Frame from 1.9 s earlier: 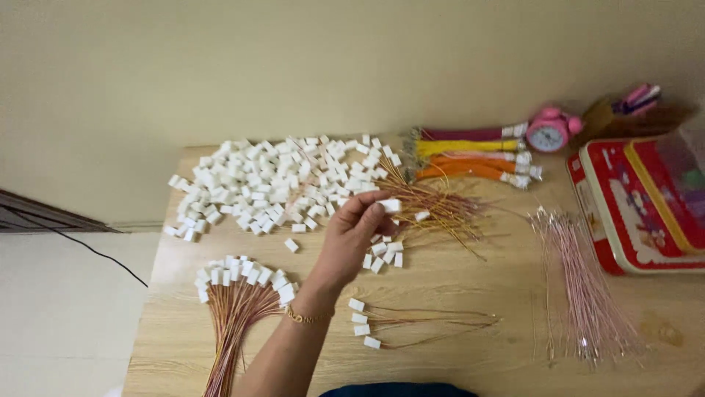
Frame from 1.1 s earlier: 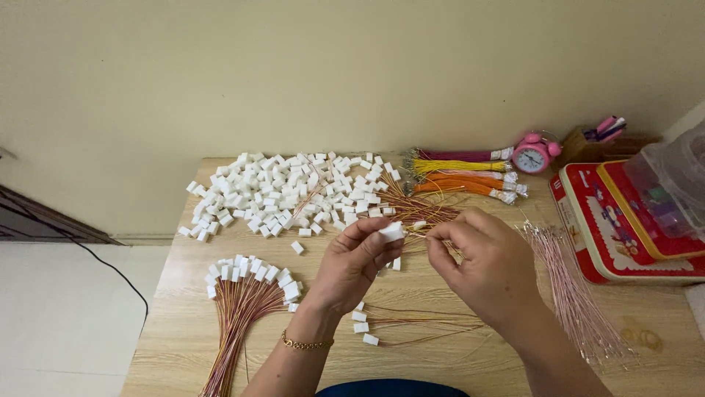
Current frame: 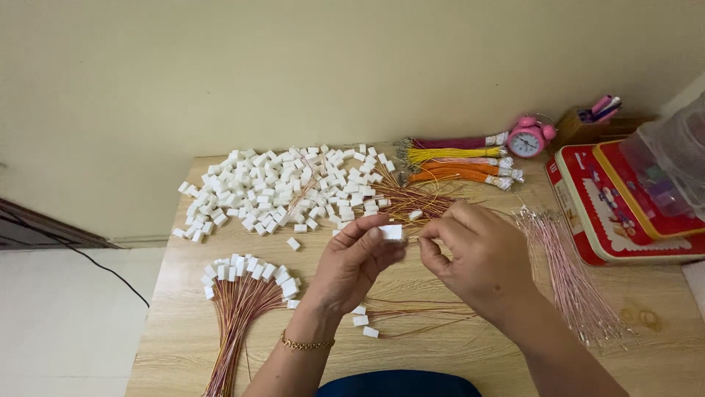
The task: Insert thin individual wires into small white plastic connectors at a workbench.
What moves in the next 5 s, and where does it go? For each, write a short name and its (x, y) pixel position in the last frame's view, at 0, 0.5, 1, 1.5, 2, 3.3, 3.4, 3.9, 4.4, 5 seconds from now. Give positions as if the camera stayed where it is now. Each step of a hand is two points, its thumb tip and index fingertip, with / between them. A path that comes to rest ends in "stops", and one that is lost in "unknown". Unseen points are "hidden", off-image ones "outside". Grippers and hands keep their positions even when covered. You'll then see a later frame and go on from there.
white connector with attached wires: (391, 233) (397, 236) (365, 284) hidden hidden hidden hidden hidden hidden hidden
white connector with attached wires: hidden hidden hidden hidden hidden (383, 246) (388, 246) (396, 246) stops
thin pink wire: (421, 237) (416, 243) (414, 282) hidden hidden hidden hidden hidden hidden hidden
thin pink wire: hidden hidden hidden hidden hidden outside outside (425, 251) (422, 256) (420, 255)
left hand: (375, 233)/(384, 219) (382, 237)/(389, 224) (365, 286)/(367, 278) (371, 295)/(369, 286) (390, 257)/(386, 244) (379, 249)/(390, 239) (381, 246)/(391, 238) (382, 238)/(394, 235) (378, 237)/(396, 234) (385, 241)/(397, 240)
right hand: (433, 234)/(430, 238) (425, 239)/(422, 246) (429, 284)/(425, 283) (445, 299)/(443, 296) (534, 255)/(534, 251) outside outside (432, 257)/(431, 248) (432, 258)/(434, 258) (427, 260)/(427, 256)

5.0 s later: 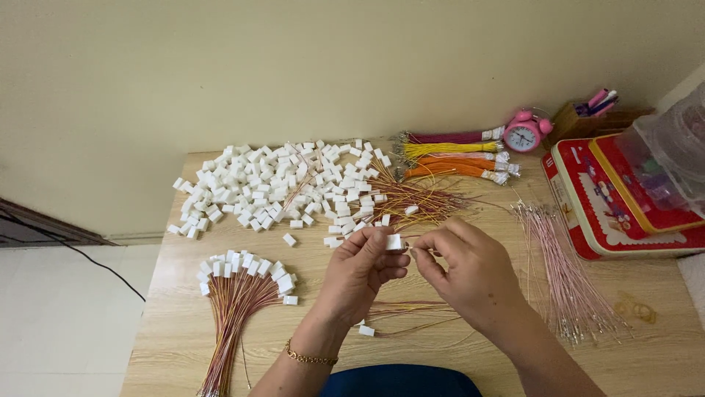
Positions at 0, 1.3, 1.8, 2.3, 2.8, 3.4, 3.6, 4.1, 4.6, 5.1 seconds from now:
white connector with attached wires: (393, 241) (398, 249) (394, 249) (388, 251) (346, 299) hidden hidden hidden hidden hidden
white connector with attached wires: hidden hidden hidden hidden hidden hidden hidden (377, 257) (379, 234) (361, 238)
thin pink wire: (414, 249) (412, 257) (410, 256) (413, 257) (410, 299) hidden hidden hidden hidden hidden
left hand: (378, 235)/(391, 233) (385, 243)/(393, 245) (384, 243)/(390, 241) (380, 251)/(385, 246) (351, 300)/(349, 293) (372, 268)/(368, 260) (379, 267)/(370, 260) (381, 263)/(373, 253) (375, 247)/(376, 232) (350, 234)/(355, 226)
right hand: (422, 255)/(422, 250) (415, 263)/(416, 262) (416, 263)/(413, 259) (405, 263)/(412, 229) (429, 301)/(433, 299) (536, 263)/(539, 260) (556, 245)/(561, 242) (527, 238)/(531, 240) (522, 241)/(524, 246) (554, 224)/(552, 211)

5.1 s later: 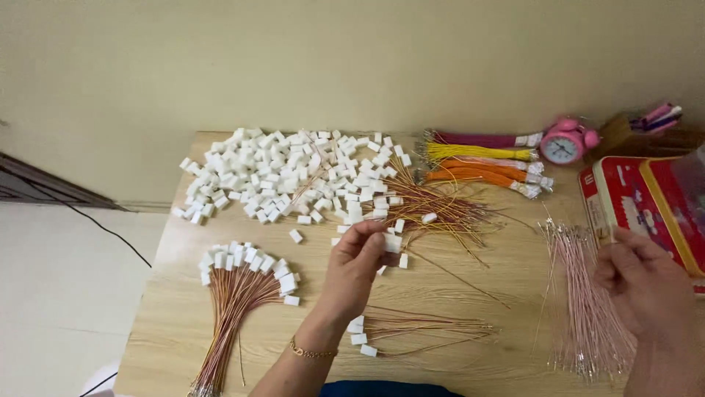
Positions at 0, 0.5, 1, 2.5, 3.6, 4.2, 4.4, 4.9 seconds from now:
white connector with attached wires: (391, 243) (402, 238) (404, 240) (413, 252) (404, 243) (356, 302) (359, 292) (359, 292)
thin pink wire: (613, 234) (442, 265) (440, 263) (438, 270) (441, 261) (421, 313) hidden hidden
left hand: (380, 237)/(386, 228) (390, 247)/(393, 225) (383, 239)/(394, 227) (403, 255)/(413, 238) (396, 244)/(400, 227) (359, 297)/(361, 288) (368, 263)/(368, 254) (382, 241)/(382, 227)
right hand: (613, 250)/(612, 235) (458, 279)/(455, 270) (458, 273)/(459, 271) (449, 270)/(452, 273) (445, 271)/(445, 245) (446, 319)/(443, 312) (470, 303)/(464, 291) (582, 276)/(586, 275)

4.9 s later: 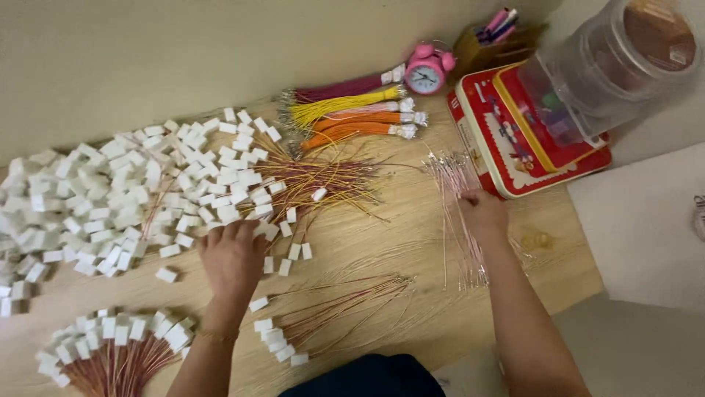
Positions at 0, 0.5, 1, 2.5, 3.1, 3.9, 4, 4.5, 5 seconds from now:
white connector with attached wires: hidden (211, 230) (206, 251) (278, 266) (273, 243) (251, 251) (238, 259) (234, 286) (246, 274)
thin pink wire: hidden hidden (454, 168) (310, 309) (305, 265) (326, 314) (442, 305) (290, 303) (286, 304)
left hand: (262, 238)/(256, 223) (214, 238)/(196, 224) (208, 271)/(198, 246) (269, 257)/(286, 253) (254, 230)/(267, 224) (231, 256)/(234, 208) (219, 263)/(222, 216) (201, 282)/(218, 256) (223, 281)/(236, 252)
right hand: (459, 201)/(462, 197) (438, 180)/(444, 185) (457, 169)/(458, 168) (309, 278)/(308, 253) (410, 180)/(414, 178) (375, 282)/(363, 272) (444, 313)/(444, 300) (317, 304)/(318, 308) (312, 295)/(310, 308)

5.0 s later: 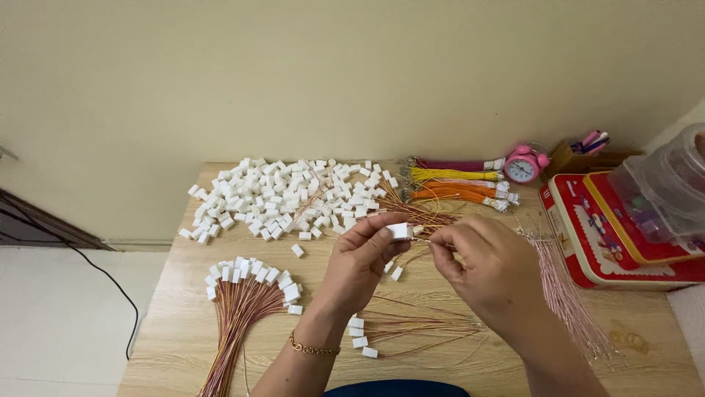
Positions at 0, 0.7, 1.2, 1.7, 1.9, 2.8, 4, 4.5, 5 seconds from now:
white connector with attached wires: hidden hidden hidden hidden hidden hidden (377, 240) (394, 237) (393, 237)
thin pink wire: hidden hidden hidden hidden hidden hidden (561, 239) (428, 252) (420, 245)
left hand: (386, 231)/(397, 218) (388, 235)/(399, 220) (388, 235)/(396, 219) (391, 232)/(396, 220) (373, 234)/(378, 222) (385, 301)/(379, 290) (367, 240)/(376, 233) (383, 237)/(391, 223) (381, 238)/(389, 222)
right hand: (441, 241)/(441, 243) (443, 238)/(441, 245) (431, 246)/(433, 244) (420, 238)/(426, 239) (412, 252)/(414, 229) (454, 312)/(451, 305) (564, 242)/(563, 234) (442, 256)/(443, 252) (431, 250)/(433, 249)

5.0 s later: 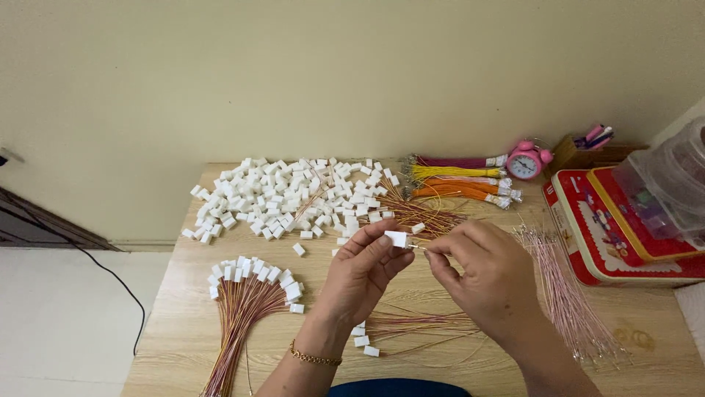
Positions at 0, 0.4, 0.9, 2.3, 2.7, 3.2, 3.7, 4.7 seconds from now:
white connector with attached wires: (397, 238) (398, 238) (399, 240) (405, 248) (405, 247) (406, 247) (377, 270) hidden
thin pink wire: (424, 247) (426, 248) (426, 248) (421, 258) (424, 256) (422, 256) (413, 274) hidden
left hand: (384, 239)/(392, 222) (386, 238)/(393, 223) (387, 241)/(394, 224) (393, 247)/(398, 234) (394, 246)/(400, 233) (397, 251)/(399, 236) (375, 278)/(374, 265) (387, 284)/(386, 270)
right hand: (436, 252)/(437, 251) (437, 251)/(439, 250) (438, 253)/(439, 254) (428, 261)/(428, 260) (430, 262)/(430, 260) (428, 259)/(428, 264) (421, 279)/(422, 276) (467, 325)/(466, 320)

